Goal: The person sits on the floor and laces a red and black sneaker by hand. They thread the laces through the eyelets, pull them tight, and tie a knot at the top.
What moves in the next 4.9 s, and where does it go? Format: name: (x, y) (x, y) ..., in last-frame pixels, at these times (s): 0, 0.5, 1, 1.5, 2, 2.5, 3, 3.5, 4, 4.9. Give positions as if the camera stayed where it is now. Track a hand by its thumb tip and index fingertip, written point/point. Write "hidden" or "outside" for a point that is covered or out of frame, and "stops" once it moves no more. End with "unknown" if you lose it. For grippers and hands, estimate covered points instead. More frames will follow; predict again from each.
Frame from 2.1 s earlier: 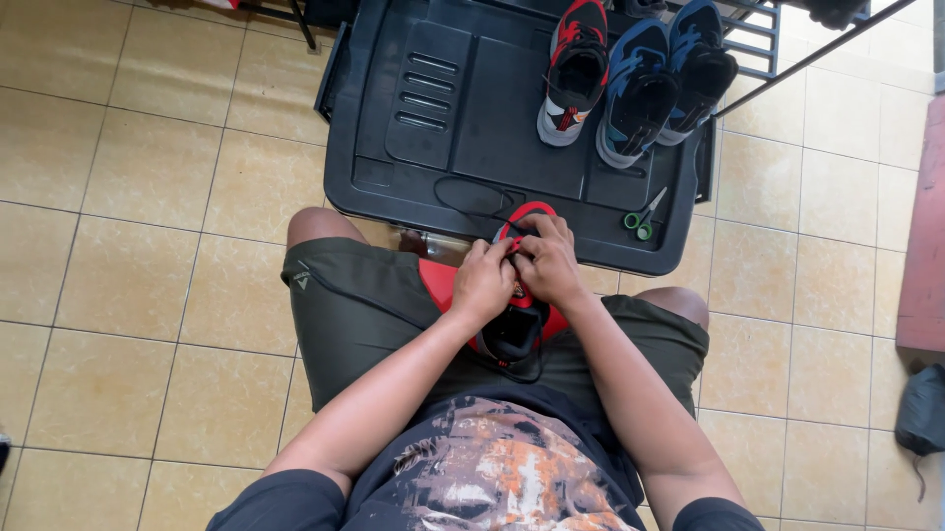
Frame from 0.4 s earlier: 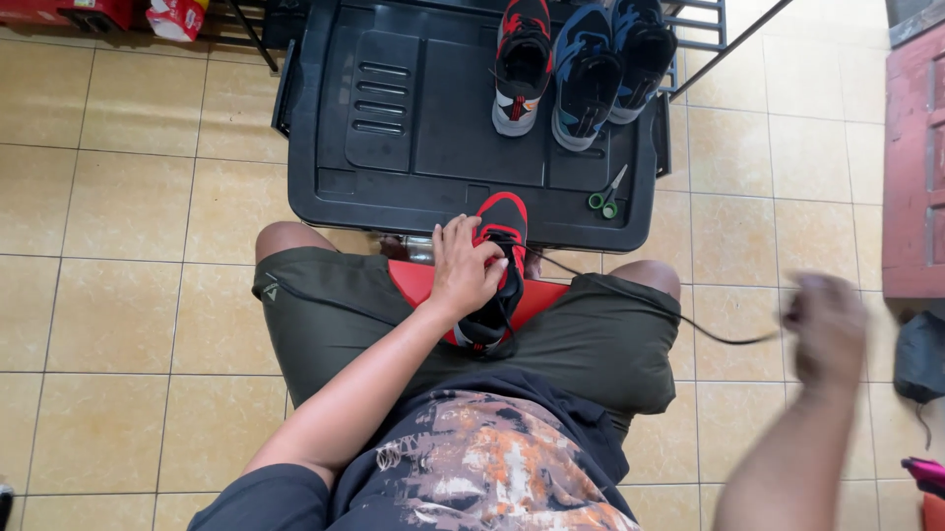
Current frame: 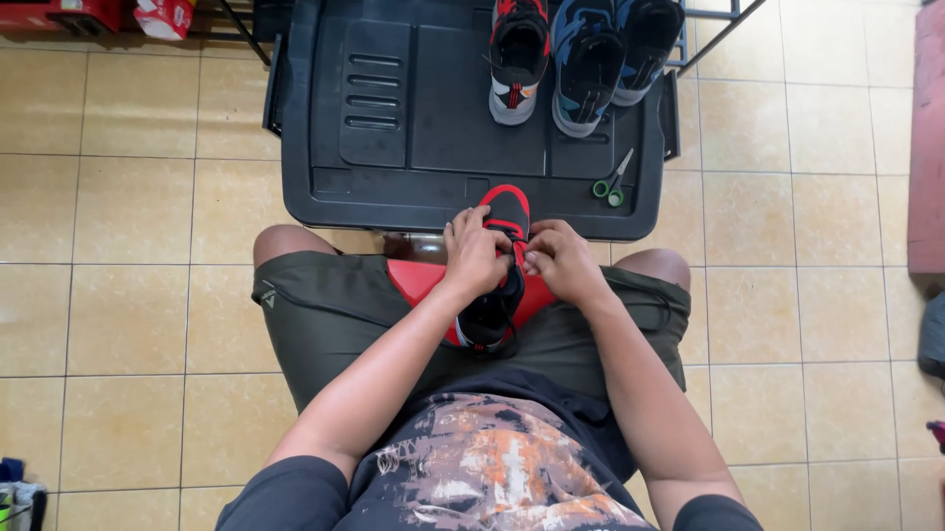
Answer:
black shoelace: (509, 252) (512, 251) (502, 249) (428, 245) (441, 244) (523, 247) (513, 249) (503, 253) (499, 251) (497, 282)
left hand: (512, 262)/(512, 252) (513, 259)/(513, 252) (501, 251)/(501, 250) (261, 225)/(254, 222) (345, 219)/(338, 205) (509, 258)/(508, 261) (495, 272)/(492, 272) (499, 352)/(491, 351) (499, 288)/(480, 275) (456, 268)/(453, 265)
right hand: (529, 257)/(529, 252) (534, 254)/(517, 246) (505, 255)/(518, 226) (511, 265)/(518, 228) (526, 242)/(525, 225) (547, 227)/(548, 216) (522, 257)/(525, 239) (517, 252)/(516, 247) (506, 274)/(511, 246) (518, 309)/(512, 300)

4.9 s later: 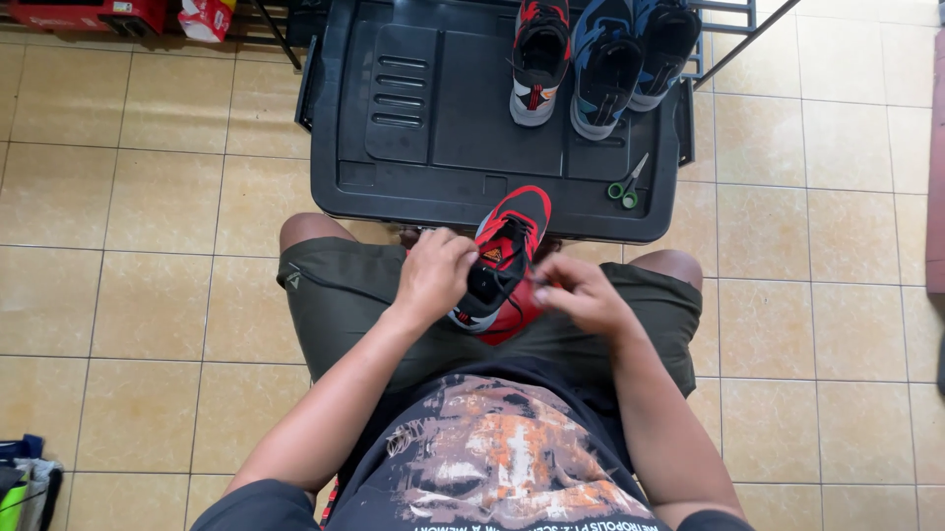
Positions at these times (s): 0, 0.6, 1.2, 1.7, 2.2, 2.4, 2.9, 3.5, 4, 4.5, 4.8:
red and black sneaker: (501, 260) (507, 255) (503, 254) (484, 216) (489, 218) (495, 223) (498, 220) (494, 219) (491, 238) stops
black shoelace: (515, 268) (587, 284) (515, 243) (627, 282) (676, 288) (649, 301) (537, 249) (523, 252) (499, 218) (499, 230) (549, 281)
left hand: (475, 257)/(473, 255) (504, 259)/(496, 254) (496, 262)/(490, 236) (456, 218)/(462, 193) (472, 219)/(480, 203) (488, 234)/(495, 211) (497, 235)/(501, 216) (491, 240)/(491, 204) (477, 239)/(485, 215) (466, 245)/(471, 235) (460, 245)/(469, 240)
right hand: (534, 295)/(529, 286) (651, 295)/(652, 281) (502, 288)/(510, 283) (792, 347)/(775, 340) outside (801, 236)/(819, 231) (516, 204)/(511, 208) (500, 208)/(500, 209) (493, 234)/(508, 228) (525, 243)/(527, 258) (750, 235)/(743, 251)

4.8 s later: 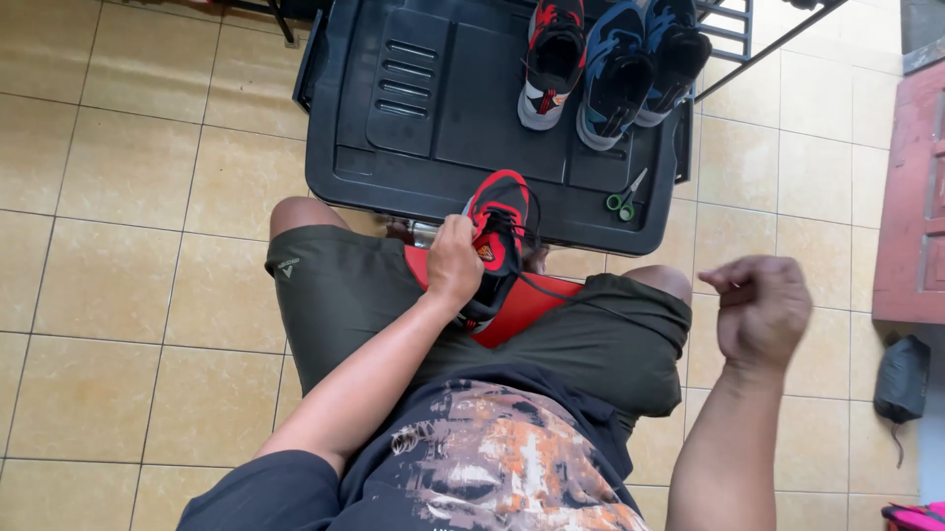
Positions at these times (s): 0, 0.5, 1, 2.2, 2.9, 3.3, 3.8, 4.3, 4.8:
black shoelace: (554, 291) (497, 226) (615, 270) (521, 243) (516, 229) (514, 234) (454, 232) (393, 270) (500, 245)
left hand: (460, 246)/(470, 242) (473, 250)/(477, 245) (462, 248)/(472, 240) (517, 267)/(515, 245) (509, 251)/(517, 245) (511, 246)/(508, 250) (303, 188)/(300, 192) (177, 284)/(168, 282) (345, 160)/(363, 162)
right hand: (756, 262)/(748, 277) (494, 244)/(501, 241) (837, 321)/(837, 324) (537, 238)/(533, 230) (530, 245)/(530, 246) (516, 246)/(522, 232) (516, 253)/(530, 225) (519, 255)/(507, 241) (567, 240)/(570, 229)

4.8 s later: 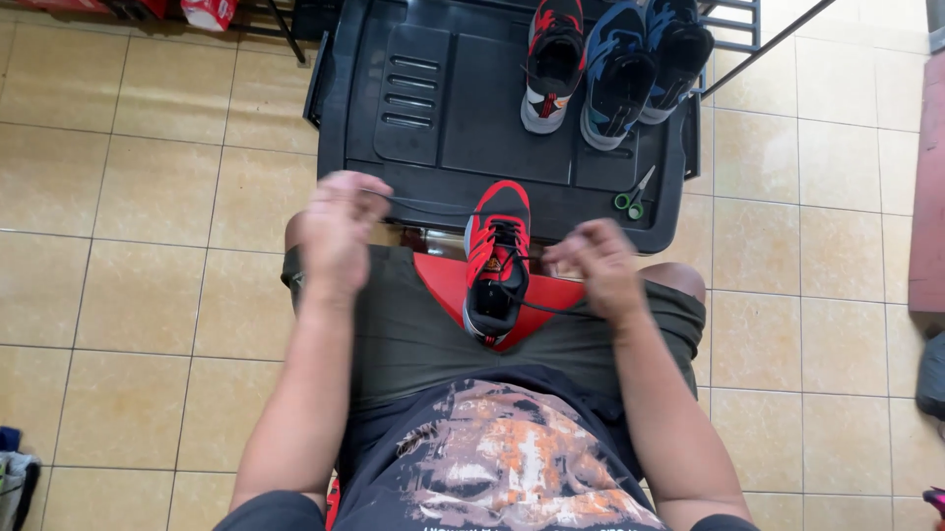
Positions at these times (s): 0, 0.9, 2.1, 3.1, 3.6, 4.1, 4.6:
red and black sneaker: (498, 260) (505, 252) (509, 256) (507, 259) (509, 263) (516, 269) (509, 263)
black shoelace: (502, 251) (627, 326) (534, 282) (515, 257) (642, 289) (558, 254) (518, 243)
left hand: (348, 176)/(366, 177) (468, 253)/(479, 253) (489, 262)/(488, 266) (482, 265)/(479, 257) (481, 269)/(476, 264) (558, 251)/(568, 241) (510, 258)/(502, 258)
right hand: (569, 243)/(572, 232) (801, 411)/(799, 410) (511, 237)/(507, 241) (529, 268)/(530, 277) (932, 346)/(919, 355) (564, 252)/(559, 250) (529, 283)/(532, 279)

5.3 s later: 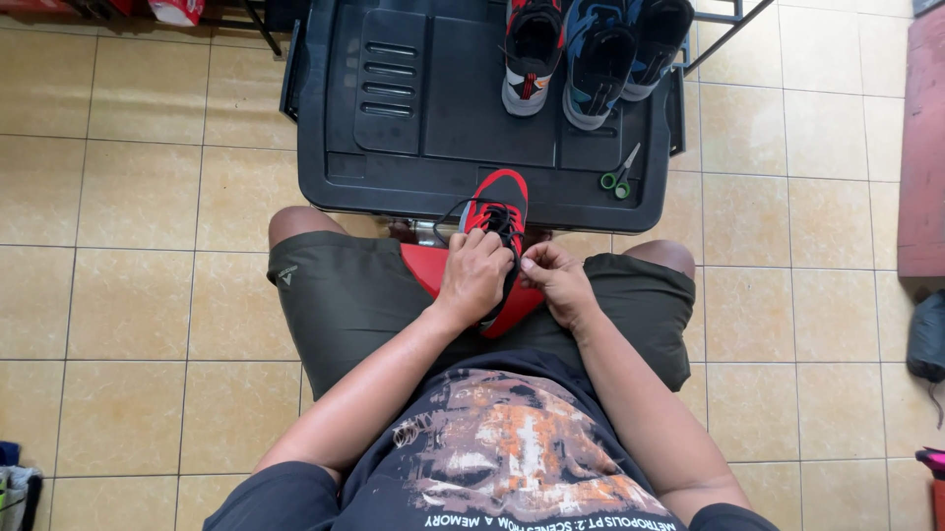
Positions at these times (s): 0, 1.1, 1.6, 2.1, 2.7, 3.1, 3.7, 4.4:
black shoelace: (496, 224) (498, 233) (541, 255) (625, 264) (498, 234) (504, 228) (503, 230) (465, 251)
left hand: (513, 263)/(506, 264) (474, 258)/(467, 252) (475, 262)/(466, 262) (475, 260)/(467, 265) (475, 260)/(473, 257) (473, 260)/(474, 257) (469, 251)/(469, 256) (271, 200)/(266, 205)
right hand: (523, 262)/(525, 257) (517, 244)/(515, 241) (621, 267)/(614, 268) (858, 310)/(854, 315) (493, 232)/(488, 226) (480, 260)/(481, 256) (481, 264)/(487, 260) (511, 277)/(521, 244)

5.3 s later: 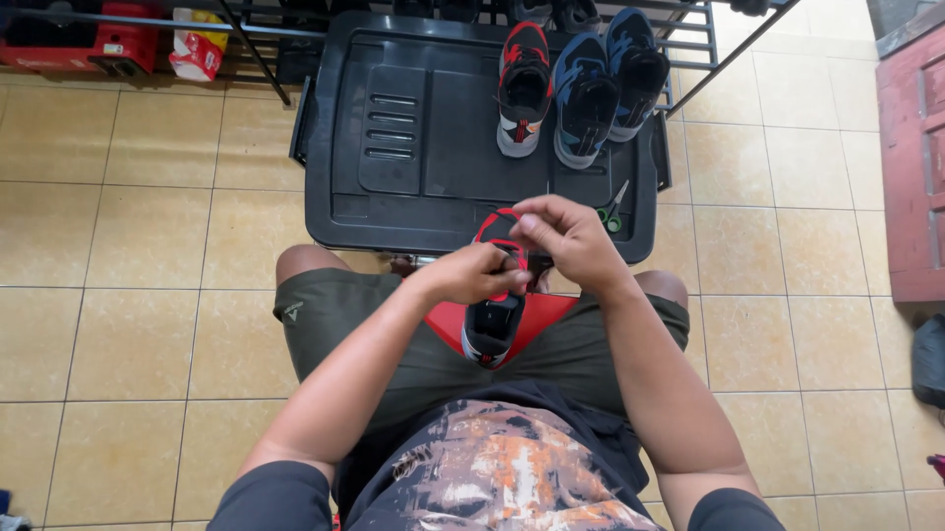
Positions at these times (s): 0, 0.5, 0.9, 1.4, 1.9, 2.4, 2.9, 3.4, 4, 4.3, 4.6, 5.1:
black shoelace: (509, 258) (501, 267) (497, 267) (499, 281) (502, 276) (502, 273) (498, 270) stops
left hand: (523, 280)/(516, 295) (501, 263)/(496, 271) (479, 256)/(485, 258) (411, 246)/(400, 227) (491, 287)/(490, 285) (493, 284)/(495, 279) (498, 290)/(496, 283) (493, 299)/(494, 293) (470, 278)/(471, 276) (478, 291)/(483, 291) (511, 330)/(518, 311) (504, 325)/(504, 327)
right hand: (522, 219)/(515, 208) (509, 262)/(500, 251) (538, 242)/(531, 226) (607, 284)/(605, 280) (508, 313)/(495, 312) (508, 292)/(518, 269) (501, 289)/(512, 259) (499, 285)/(510, 291) (506, 288)/(526, 284) (504, 270)/(513, 268) (502, 276)/(523, 280) (504, 286)/(526, 284)

